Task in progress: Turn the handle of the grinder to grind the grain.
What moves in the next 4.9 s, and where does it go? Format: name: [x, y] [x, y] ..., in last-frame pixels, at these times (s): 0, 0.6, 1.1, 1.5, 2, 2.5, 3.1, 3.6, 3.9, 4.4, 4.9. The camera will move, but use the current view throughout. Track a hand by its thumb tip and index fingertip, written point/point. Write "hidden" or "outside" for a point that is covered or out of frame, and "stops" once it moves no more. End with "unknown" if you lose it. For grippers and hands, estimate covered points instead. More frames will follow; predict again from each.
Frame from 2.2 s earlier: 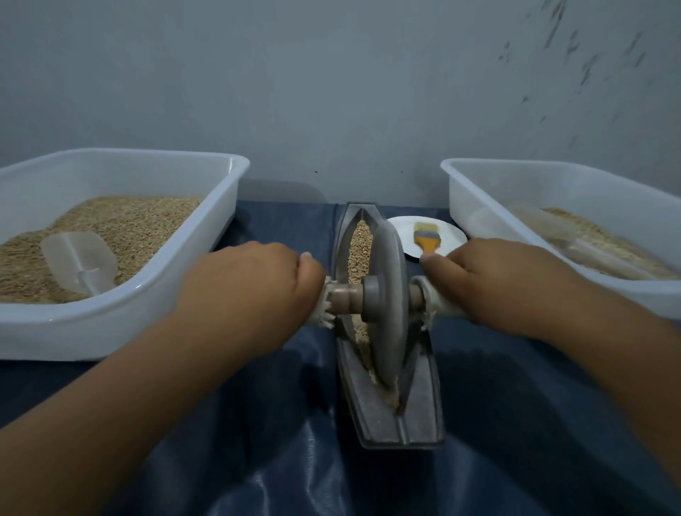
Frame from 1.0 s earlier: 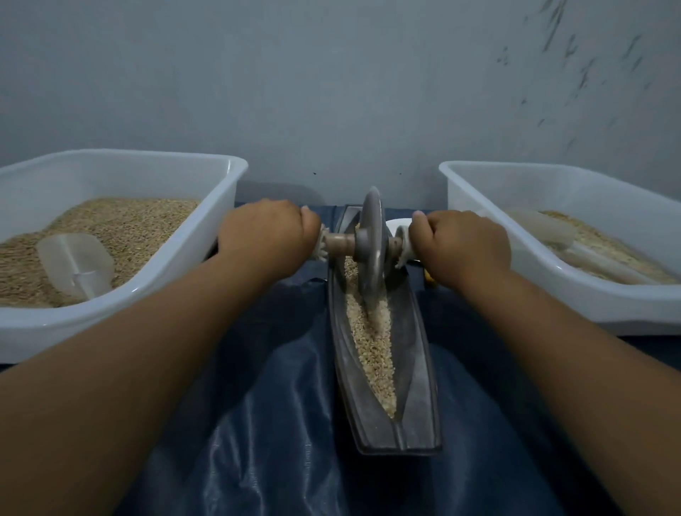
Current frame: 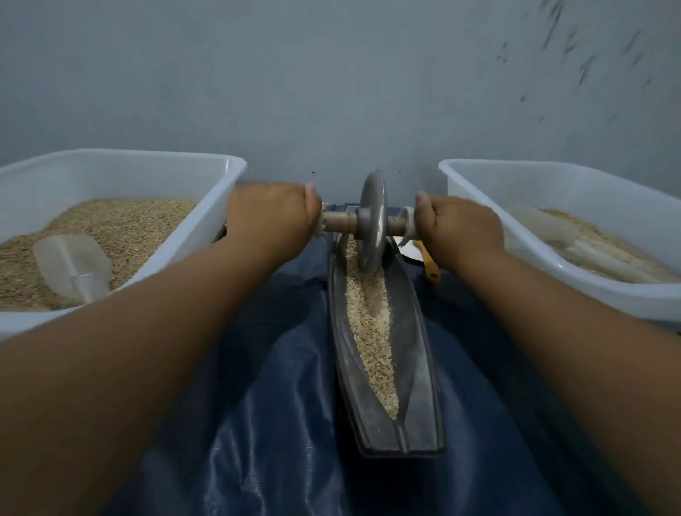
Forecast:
metal grinding wheel with wooden axle handles: [371, 225] [380, 282] [372, 273] [374, 272] [375, 275] [376, 245] [382, 296] [372, 268] [382, 265] [380, 268] [408, 306]
left hand: [302, 200]/[303, 182] [257, 290]/[281, 231] [297, 244]/[278, 270] [304, 250]/[300, 233] [288, 275]/[298, 239] [307, 226]/[307, 212] [285, 290]/[300, 254] [300, 242]/[292, 247] [312, 231]/[308, 228] [314, 240]/[306, 237] [343, 254]/[304, 269]
right hand: [419, 192]/[432, 230] [439, 241]/[462, 281] [424, 231]/[453, 266] [421, 234]/[447, 261] [423, 236]/[447, 269] [423, 213]/[435, 252] [443, 260]/[460, 279] [425, 226]/[439, 263] [432, 232]/[432, 270] [433, 233]/[437, 275] [450, 271]/[474, 323]

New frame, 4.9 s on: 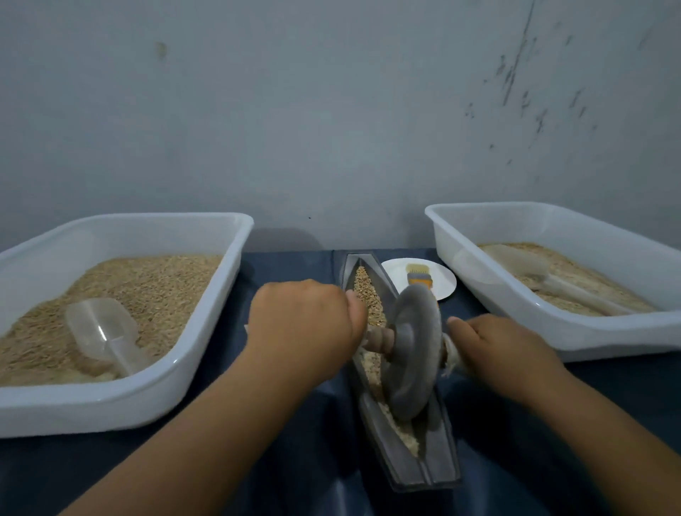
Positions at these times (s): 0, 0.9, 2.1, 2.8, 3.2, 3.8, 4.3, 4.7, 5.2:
metal grinding wheel with wooden axle handles: [413, 349] [374, 307] [395, 350] [393, 351] [378, 303] [380, 317] [393, 344] [381, 320] [380, 303]
left hand: [354, 307]/[321, 322] [303, 292]/[304, 285] [323, 307]/[297, 342] [324, 318]/[292, 351] [303, 291]/[305, 259] [316, 286]/[303, 294] [325, 312]/[299, 337] [316, 297]/[307, 298] [316, 284]/[314, 273]
right hand: [446, 314]/[471, 359] [410, 266]/[430, 298] [434, 303]/[471, 343] [435, 303]/[470, 343] [423, 273]/[432, 303] [424, 276]/[433, 309] [438, 303]/[464, 345] [425, 280]/[437, 313] [422, 275]/[431, 300]

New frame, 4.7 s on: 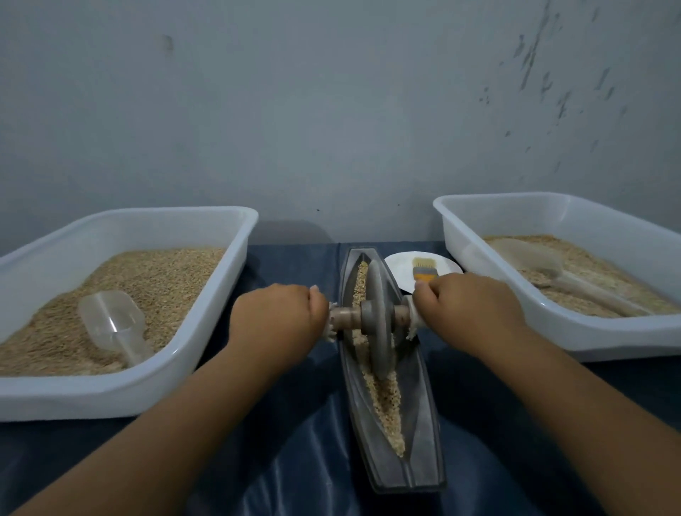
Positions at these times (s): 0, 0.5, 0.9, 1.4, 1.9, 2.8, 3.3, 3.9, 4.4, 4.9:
metal grinding wheel with wooden axle handles: [380, 317] [380, 299] [394, 352] [377, 319] [377, 303] [370, 305] [376, 306] [380, 342] [377, 289] [377, 307]
left hand: [315, 293]/[307, 294] [315, 280]/[315, 269] [321, 310]/[297, 354] [312, 288]/[300, 308] [308, 279]/[299, 294] [302, 289]/[300, 288] [317, 271]/[296, 299] [300, 316]/[292, 335] [301, 276]/[311, 246] [294, 311]/[301, 286]
right hand: [426, 277]/[438, 311] [424, 271]/[434, 296] [444, 315]/[471, 362] [425, 278]/[437, 313] [422, 264]/[431, 301] [415, 261]/[431, 293] [418, 270]/[435, 304] [428, 300]/[455, 338] [417, 255]/[428, 291] [421, 271]/[436, 304]

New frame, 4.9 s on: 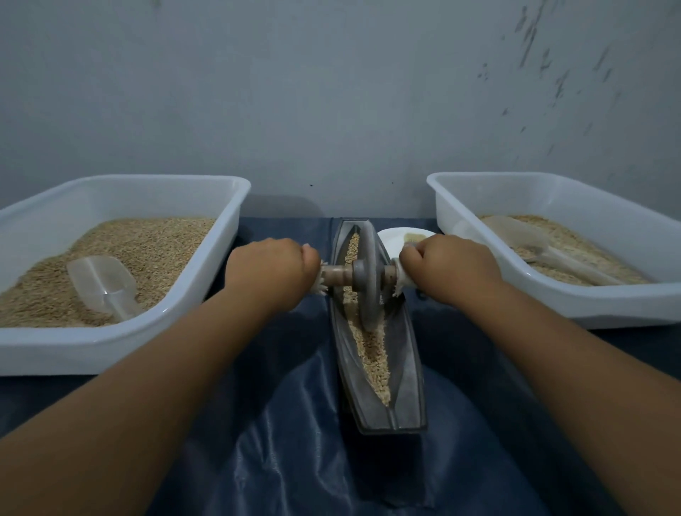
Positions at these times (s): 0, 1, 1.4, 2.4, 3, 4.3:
metal grinding wheel with wooden axle handles: [368, 276] [367, 286] [371, 299] [361, 266] [381, 312] [366, 269]
left hand: [287, 278]/[294, 253] [284, 285]/[294, 248] [299, 271]/[281, 288] [285, 259]/[286, 244] [305, 272]/[275, 302] [287, 264]/[295, 231]
right hand: [413, 241]/[426, 273] [412, 245]/[425, 276] [415, 254]/[434, 288] [406, 227]/[421, 257] [424, 269]/[451, 312] [407, 230]/[422, 261]

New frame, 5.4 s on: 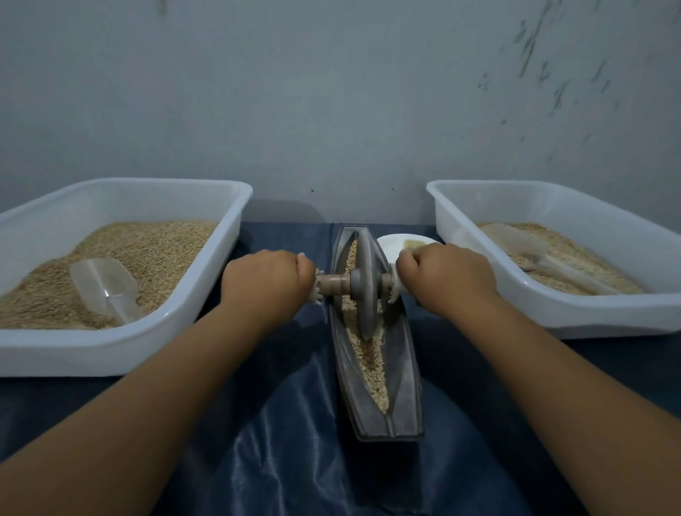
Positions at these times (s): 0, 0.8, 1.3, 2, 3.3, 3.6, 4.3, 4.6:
metal grinding wheel with wooden axle handles: [366, 284] [364, 287] [365, 293] [376, 311] [362, 289] [374, 320] [377, 320] [371, 299]
left hand: [289, 282]/[299, 244] [285, 281]/[287, 262] [290, 274]/[281, 276] [298, 285]/[282, 284] [280, 291]/[286, 260] [286, 305]/[273, 315] [283, 307]/[289, 280] [303, 269]/[292, 278]
right hand: [414, 248]/[421, 279] [406, 246]/[419, 281] [409, 252]/[421, 286] [419, 269]/[439, 312] [405, 247]/[420, 281] [419, 273]/[450, 313] [416, 277]/[440, 318] [407, 258]/[423, 297]

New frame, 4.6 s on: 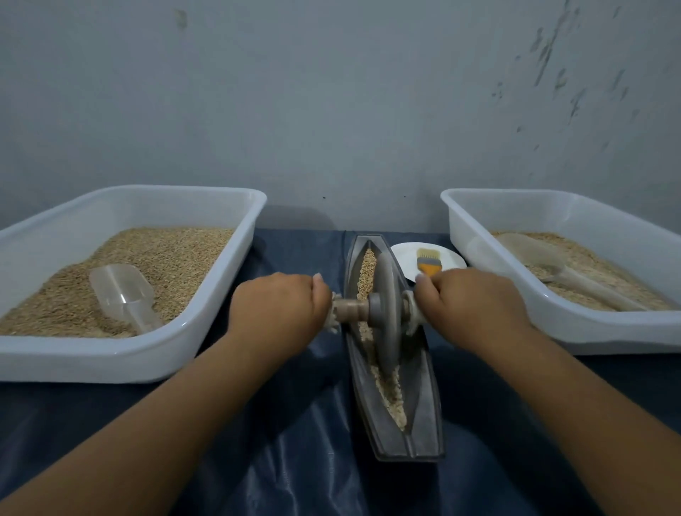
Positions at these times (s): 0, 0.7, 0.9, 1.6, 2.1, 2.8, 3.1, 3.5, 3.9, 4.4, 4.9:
metal grinding wheel with wooden axle handles: [386, 311] [387, 322] [396, 334] [382, 292] [382, 296] [403, 336] [381, 284] [385, 283] [392, 320] [386, 292] [380, 286]
left hand: [319, 280]/[307, 287] [320, 289]/[298, 318] [327, 290]/[302, 327] [321, 278]/[314, 266] [324, 260]/[307, 282] [341, 289]/[307, 326] [331, 248]/[313, 270] [327, 263]/[323, 246] [334, 279]/[306, 313] [331, 262]/[316, 272] [325, 261]/[314, 273]
right hand: [424, 269]/[440, 309] [418, 283]/[444, 320] [427, 290]/[454, 331] [416, 259]/[430, 289] [414, 255]/[429, 291] [432, 298]/[463, 342] [414, 246]/[425, 282] [416, 252]/[426, 286] [428, 280]/[445, 319] [416, 259]/[431, 292] [414, 250]/[427, 284]

